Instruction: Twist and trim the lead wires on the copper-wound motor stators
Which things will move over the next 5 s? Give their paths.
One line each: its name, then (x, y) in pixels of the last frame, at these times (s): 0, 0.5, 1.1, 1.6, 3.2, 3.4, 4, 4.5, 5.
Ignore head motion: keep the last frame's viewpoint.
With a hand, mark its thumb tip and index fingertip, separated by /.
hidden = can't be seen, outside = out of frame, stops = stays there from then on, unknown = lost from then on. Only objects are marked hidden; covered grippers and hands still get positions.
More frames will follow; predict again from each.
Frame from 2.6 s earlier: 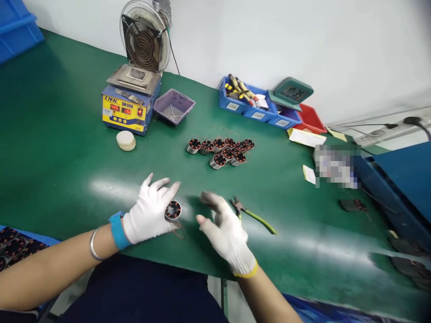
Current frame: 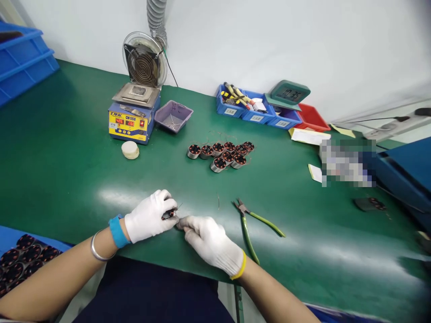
copper-wound motor stator: (169, 213) (171, 212) (171, 213) (169, 208) hidden hidden (176, 224) (173, 233) (172, 211)
right hand: (192, 232)/(179, 228) (178, 206)/(180, 214) (180, 207)/(180, 213) (176, 226)/(177, 226) outside outside (183, 224)/(187, 234) (189, 249)/(191, 252) (180, 205)/(179, 185)

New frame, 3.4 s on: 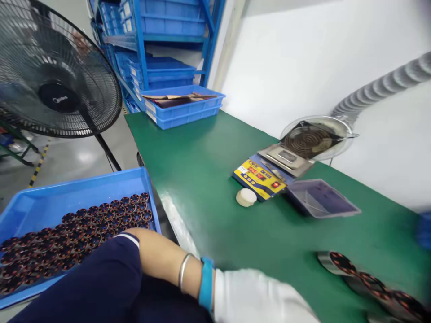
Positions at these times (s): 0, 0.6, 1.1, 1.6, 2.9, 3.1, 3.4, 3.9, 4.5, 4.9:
copper-wound motor stator: hidden outside outside (283, 308) (273, 299) (265, 294) (261, 300) (259, 301) (264, 300) outside
left hand: outside outside outside outside/(290, 268) (281, 305)/(280, 276) (271, 317)/(264, 288) (265, 322)/(261, 297) outside/(258, 298) outside/(266, 300) outside
right hand: (141, 258)/(139, 255) outside outside (306, 318)/(305, 285) outside/(296, 301) (302, 308)/(291, 297) (288, 282)/(281, 277) outside/(271, 320) outside outside

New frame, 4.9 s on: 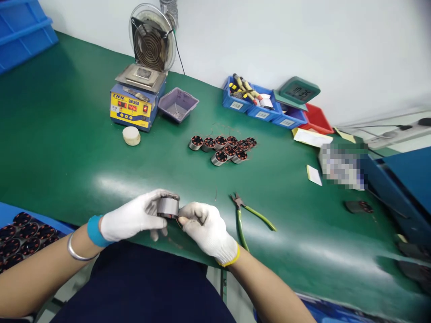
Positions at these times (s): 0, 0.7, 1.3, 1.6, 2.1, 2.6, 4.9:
copper-wound motor stator: (168, 207) (174, 222) (170, 211) (155, 212) (152, 213) (176, 195) (172, 209)
left hand: (167, 224)/(177, 208) (165, 213)/(163, 214) (166, 211)/(173, 203) (166, 220)/(159, 201) (161, 219)/(150, 214) (164, 226)/(157, 194) (179, 227)/(183, 216)
right hand: (181, 219)/(182, 223) (188, 224)/(187, 228) (187, 213)/(183, 211) (193, 220)/(190, 205) (157, 222)/(159, 201) (185, 212)/(183, 188) unknown

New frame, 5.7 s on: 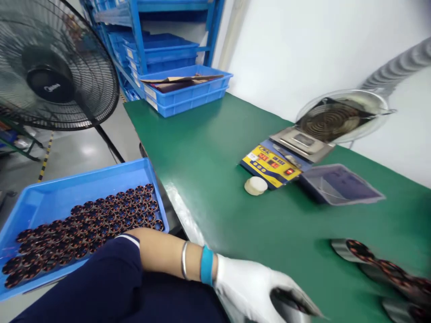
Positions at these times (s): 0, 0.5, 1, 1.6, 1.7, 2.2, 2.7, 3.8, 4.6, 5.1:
copper-wound motor stator: (291, 305) (293, 310) (288, 304) (274, 295) (273, 294) (277, 298) (282, 301) (299, 301) stops
left hand: outside (279, 310)/(287, 310) (290, 305)/(285, 292) (273, 308)/(266, 291) (274, 309)/(265, 291) (283, 311)/(265, 288) (290, 313)/(268, 287) (305, 315)/(294, 300) (302, 310)/(289, 297) (304, 311)/(292, 300)

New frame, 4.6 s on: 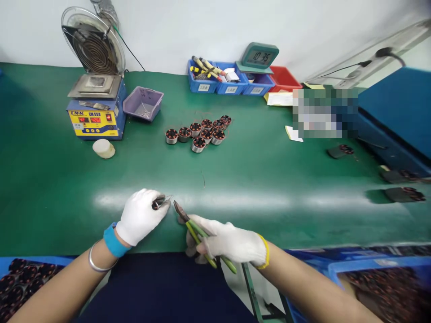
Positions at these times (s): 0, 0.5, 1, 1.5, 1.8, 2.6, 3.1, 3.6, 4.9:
copper-wound motor stator: (159, 203) (158, 203) (156, 206) (154, 211) (159, 206) (158, 207) (142, 211) hidden (137, 213)
green-handled cutting pliers: (197, 232) (194, 226) (186, 217) (189, 219) (192, 221) (195, 218) (202, 219) (201, 219) (206, 205)
left hand: (165, 202)/(162, 201) (166, 201)/(163, 201) (162, 206)/(160, 197) (159, 213)/(160, 195) (165, 205)/(165, 199) (164, 206)/(164, 200) (132, 189)/(120, 183) (157, 209)/(155, 213) (144, 215)/(137, 211)
right hand: (197, 253)/(183, 235) (190, 244)/(183, 230) (184, 233)/(178, 221) (189, 233)/(178, 220) (192, 236)/(180, 221) (193, 232)/(188, 226) (199, 225)/(189, 211) (196, 229)/(187, 212) (205, 200)/(201, 195)

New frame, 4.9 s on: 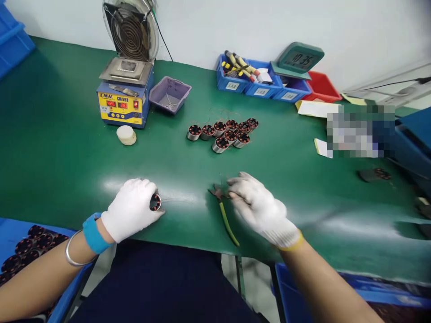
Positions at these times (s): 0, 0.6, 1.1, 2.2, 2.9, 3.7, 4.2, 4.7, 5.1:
copper-wound motor stator: (154, 202) (161, 200) (163, 196) (145, 201) (323, 139) stops
green-handled cutting pliers: (226, 206) (231, 203) (205, 217) (212, 199) stops
copper-wound motor stator: (220, 144) (220, 144) (220, 144) (220, 144) (220, 144) (161, 203) (173, 207) stops
left hand: (160, 205)/(154, 200) (166, 199)/(165, 201) (167, 194)/(166, 199) unknown
right hand: (225, 201)/(221, 196) (242, 215)/(237, 199) (204, 242)/(190, 220) (149, 212)/(146, 190) (277, 160)/(302, 142) (167, 210)/(163, 201) (213, 200)/(216, 182) (189, 242)/(175, 227) (178, 194)/(177, 198)

